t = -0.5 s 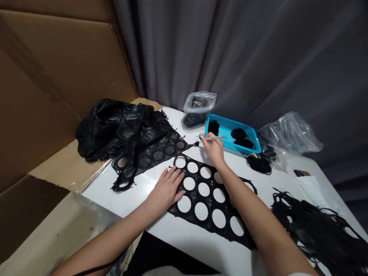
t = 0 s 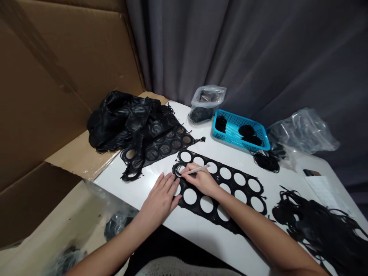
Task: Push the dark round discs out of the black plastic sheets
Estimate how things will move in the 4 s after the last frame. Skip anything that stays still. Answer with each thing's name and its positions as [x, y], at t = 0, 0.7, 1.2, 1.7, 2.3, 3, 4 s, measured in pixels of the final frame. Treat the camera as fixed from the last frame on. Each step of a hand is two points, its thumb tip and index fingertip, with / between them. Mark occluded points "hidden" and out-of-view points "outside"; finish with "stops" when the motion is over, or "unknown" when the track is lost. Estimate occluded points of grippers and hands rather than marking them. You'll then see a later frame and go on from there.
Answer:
slim white craft knife: [196, 170] [197, 175] [197, 170] [194, 179] [225, 152] [207, 187] [230, 189]
left hand: [181, 195]/[181, 180] [181, 194]/[181, 180] [180, 193]/[181, 180] [180, 194]/[180, 179] [183, 193]/[185, 180] [192, 199]/[195, 185] [204, 204]/[209, 190]
right hand: [184, 174]/[184, 178] [183, 177]/[184, 181] [183, 174]/[184, 177] [184, 179]/[183, 183] [209, 153]/[211, 158] [197, 186]/[196, 189] [214, 186]/[215, 192]

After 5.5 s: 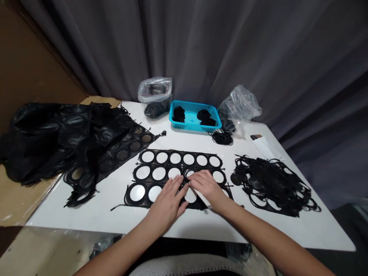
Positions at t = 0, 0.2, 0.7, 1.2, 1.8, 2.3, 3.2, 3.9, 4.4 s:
slim white craft knife: [201, 196] [208, 156] [224, 176] [219, 188] [217, 197] [240, 161] [238, 176] [227, 186] [257, 188]
left hand: [186, 200]/[190, 184] [185, 199]/[189, 185] [202, 202]/[204, 184] [201, 202]/[204, 185] [200, 203]/[204, 185] [207, 197]/[206, 187] [209, 195]/[216, 181] [208, 196]/[217, 182] [211, 214]/[222, 199]
right hand: [191, 185]/[188, 187] [206, 154]/[204, 157] [208, 179]/[209, 182] [207, 182]/[207, 185] [208, 185]/[203, 186] [228, 160]/[229, 165] [222, 178]/[222, 180] [223, 174]/[220, 176] [237, 185]/[239, 191]

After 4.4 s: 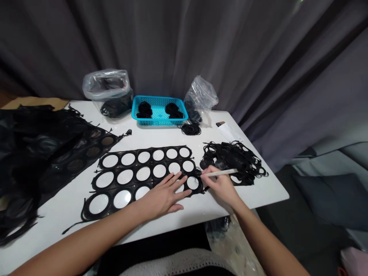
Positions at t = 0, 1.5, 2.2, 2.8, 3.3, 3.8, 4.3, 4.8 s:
slim white craft knife: [219, 173] [198, 184] [191, 210] [183, 182] [178, 196] [186, 163] [161, 196] [161, 202]
left hand: [183, 208]/[192, 191] [170, 220]/[179, 199] [170, 220]/[177, 200] [160, 227]/[165, 204] [158, 229]/[164, 206] [157, 228]/[163, 208] [143, 236]/[145, 215] [144, 237]/[145, 215]
right hand: [203, 175]/[206, 179] [184, 188]/[187, 193] [179, 202]/[176, 204] [170, 187]/[172, 192] [165, 201]/[167, 206] [183, 163]/[181, 166] [146, 207]/[149, 210] [146, 210]/[149, 215]

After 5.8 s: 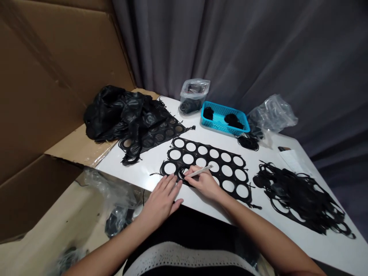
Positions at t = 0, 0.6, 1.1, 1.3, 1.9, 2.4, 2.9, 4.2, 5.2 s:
slim white craft knife: [198, 172] [196, 190] [200, 146] [183, 164] [180, 179] [185, 167] [184, 171] [224, 149] [251, 145]
bunch of thin black rings: hidden hidden hidden hidden hidden hidden hidden [201, 160] [221, 156]
left hand: [182, 198]/[183, 182] [181, 198]/[183, 182] [178, 198]/[180, 182] [172, 196]/[174, 182] [172, 197]/[173, 182] [171, 197]/[173, 183] [171, 197]/[173, 183] [197, 170]/[193, 144] [231, 147]/[229, 138]
right hand: [186, 176]/[187, 180] [185, 185]/[184, 188] [190, 149]/[192, 153] [172, 170]/[175, 174] [170, 177]/[171, 181] [172, 173]/[174, 176] [171, 175]/[173, 178] [206, 153]/[214, 157] [239, 149]/[240, 151]

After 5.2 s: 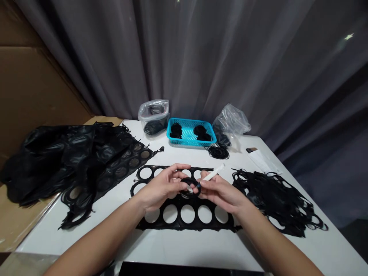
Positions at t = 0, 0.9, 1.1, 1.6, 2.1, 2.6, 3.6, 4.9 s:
slim white craft knife: [213, 174] [175, 128] [175, 128] [229, 159] [230, 173] [227, 177] [213, 172] [200, 171]
bunch of thin black rings: [191, 186] [174, 138] [174, 138] [177, 135] stops
left hand: [190, 185]/[190, 169] [148, 163]/[151, 162] [149, 164]/[152, 162] [179, 181]/[184, 178] [210, 198]/[215, 185] [210, 198]/[215, 185] [198, 197]/[201, 182] [185, 199]/[187, 183]
right hand: [200, 183]/[205, 181] [171, 136]/[172, 137] [171, 134]/[171, 136] [214, 159]/[216, 162] [217, 174]/[219, 178] [216, 177]/[216, 180] [203, 176]/[203, 179] [188, 177]/[188, 179]

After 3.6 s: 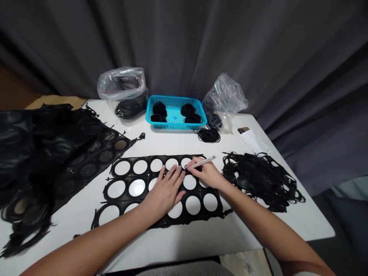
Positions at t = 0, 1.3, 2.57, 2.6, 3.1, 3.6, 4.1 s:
slim white craft knife: [201, 163] [186, 163] [166, 165] [166, 165] [163, 186] [159, 152] [147, 171]
left hand: [185, 190]/[187, 173] [170, 195]/[172, 177] [152, 198]/[153, 179] [152, 198]/[153, 179] [152, 198]/[154, 179] [142, 201]/[136, 179] [138, 204]/[136, 184]
right hand: [189, 168]/[190, 171] [172, 171]/[173, 173] [153, 174]/[155, 177] [153, 174]/[155, 177] [154, 181]/[150, 183] [148, 160]/[151, 163] [135, 179]/[137, 182]

